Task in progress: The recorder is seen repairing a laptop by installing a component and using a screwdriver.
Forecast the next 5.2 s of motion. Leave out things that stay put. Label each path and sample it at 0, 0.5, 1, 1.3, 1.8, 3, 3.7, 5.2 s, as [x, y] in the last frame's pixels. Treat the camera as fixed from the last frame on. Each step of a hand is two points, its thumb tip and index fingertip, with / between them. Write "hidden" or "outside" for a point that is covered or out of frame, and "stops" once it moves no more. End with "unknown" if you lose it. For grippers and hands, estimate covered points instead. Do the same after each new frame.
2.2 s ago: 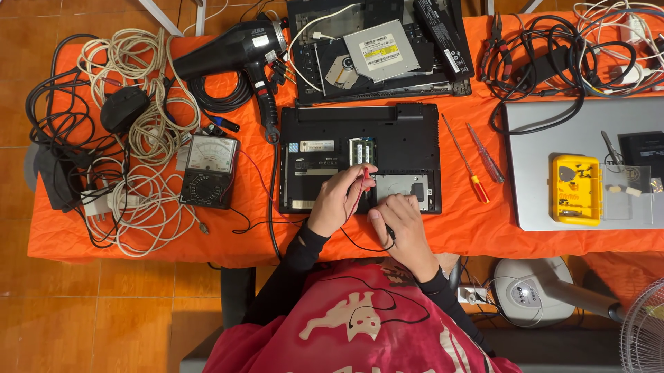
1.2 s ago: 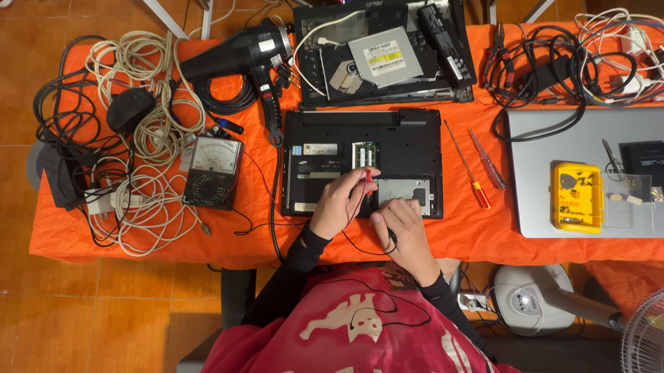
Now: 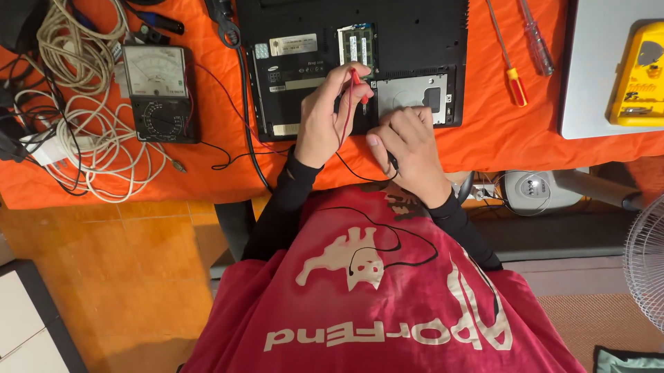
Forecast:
red multimeter probe: [358, 84] [357, 84] [357, 83] [351, 87] [351, 92] [359, 97] [362, 108] [354, 101]
left hand: [362, 85]/[362, 65] [359, 85]/[360, 67] [354, 93]/[359, 69] [347, 92]/[355, 72] [349, 94]/[355, 75] [358, 102]/[364, 83] [358, 110]/[369, 92] [353, 105]/[360, 87]
right hand: [367, 135]/[373, 136] [366, 137]/[371, 138] [365, 138]/[369, 142] [363, 140]/[369, 141] [360, 136]/[366, 143] [366, 136]/[370, 147] [371, 140]/[372, 152] [373, 149]/[373, 145]

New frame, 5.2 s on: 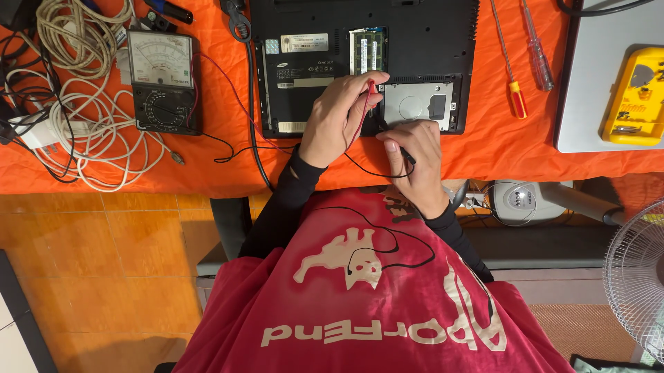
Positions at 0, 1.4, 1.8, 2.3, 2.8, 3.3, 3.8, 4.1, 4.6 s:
red multimeter probe: [371, 88] [376, 88] [377, 87] [387, 85] [382, 96] [367, 93] [374, 84] [378, 86] [377, 95]
left hand: [370, 92]/[379, 73] [374, 92]/[383, 71] [374, 91]/[383, 71] [386, 95]/[391, 72] [379, 100]/[387, 78] [369, 92]/[366, 77] [372, 90]/[367, 69] [375, 96]/[373, 70] [372, 100]/[377, 82]

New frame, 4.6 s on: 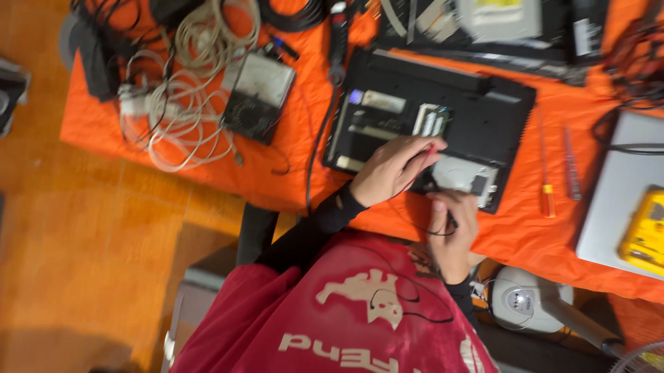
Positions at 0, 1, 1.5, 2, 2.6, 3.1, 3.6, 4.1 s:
red multimeter probe: [431, 153] hidden hidden [226, 63] hidden hidden hidden hidden
black multimeter probe: [450, 219] [276, 137] [158, 72] hidden hidden hidden hidden hidden
red and yellow screwdriver: [547, 184] [547, 184] [547, 184] [547, 184] [572, 182] [540, 198] [569, 201] outside
left hand: [430, 156]/[440, 143] [259, 139]/[284, 133] [161, 65]/[152, 64] [193, 105]/[170, 54] [430, 210]/[438, 193] [421, 223]/[437, 194] [409, 199]/[432, 200] [437, 221]/[459, 196]
right hand: [439, 198]/[435, 196] [439, 200]/[454, 175] [519, 216]/[534, 201] [561, 204]/[582, 187] [565, 187]/[587, 186] [539, 208]/[555, 203] [562, 210]/[582, 207] outside

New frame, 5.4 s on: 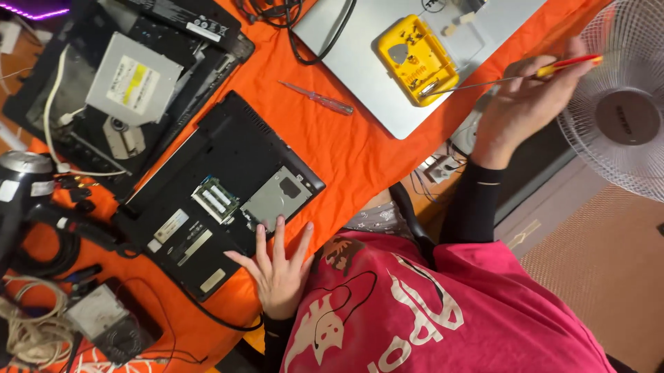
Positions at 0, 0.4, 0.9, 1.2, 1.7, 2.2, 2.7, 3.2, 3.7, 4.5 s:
red and yellow screwdriver: [539, 73] [592, 54] [533, 72] [534, 87] [547, 93] [543, 93] [547, 82] [563, 70] [535, 68] [418, 78]
small black screw: hidden hidden hidden hidden hidden hidden hidden [425, 91] [397, 96] [316, 157]
left hand: [312, 252]/[310, 224] [294, 238]/[305, 222] [297, 248]/[296, 229] [308, 255]/[295, 231] [322, 259]/[297, 227] [324, 256]/[298, 225] [313, 248]/[296, 220] [306, 246]/[298, 223] [303, 225]/[313, 206] [328, 215]/[327, 190]
right hand: [592, 70]/[570, 39] [659, 35]/[627, 22] [615, 19]/[574, 36] [595, 40]/[562, 50] [558, 47]/[532, 51] [553, 44]/[529, 45] [569, 44]/[545, 46] [591, 40]/[566, 44] [539, 50]/[518, 58] [401, 90]/[416, 68]

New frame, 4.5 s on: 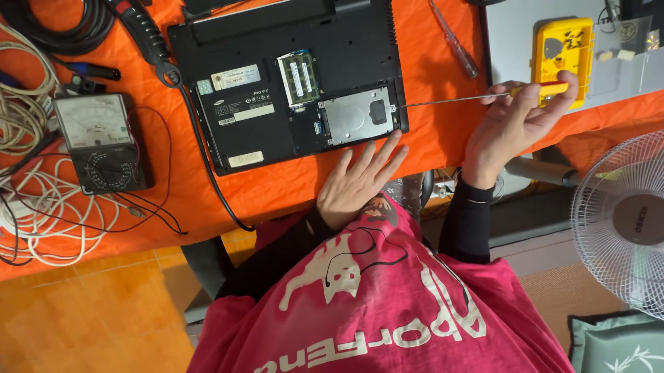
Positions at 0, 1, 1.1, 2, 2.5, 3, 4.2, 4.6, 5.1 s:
red and yellow screwdriver: [514, 93] [510, 94] [509, 94] [513, 102] [511, 108] [510, 114] [447, 105] [447, 118] [440, 120]
left hand: [379, 169]/[401, 142] [383, 173]/[402, 142] [382, 172]/[402, 143] [381, 171]/[404, 142] [379, 169]/[404, 141] [376, 167]/[404, 140] [387, 175]/[401, 149] [386, 184]/[401, 156] [383, 181]/[400, 155]
right hand: [536, 86]/[561, 74] [535, 81]/[550, 81] [533, 81]/[550, 80] [533, 91]/[557, 89] [530, 97]/[555, 97] [523, 104]/[552, 105] [453, 104]/[459, 79] [465, 119]/[472, 93] [455, 117]/[462, 93]

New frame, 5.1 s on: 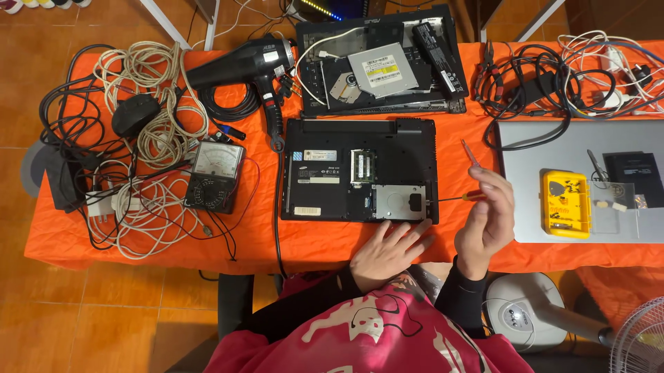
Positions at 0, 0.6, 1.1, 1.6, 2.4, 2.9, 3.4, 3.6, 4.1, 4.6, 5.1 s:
right hand: [478, 197]/[483, 182] [474, 197]/[482, 188] [465, 197]/[475, 190] [477, 199]/[487, 189] [464, 204]/[483, 198] [470, 204]/[483, 196] [473, 205]/[489, 194] [478, 203]/[489, 192] stops

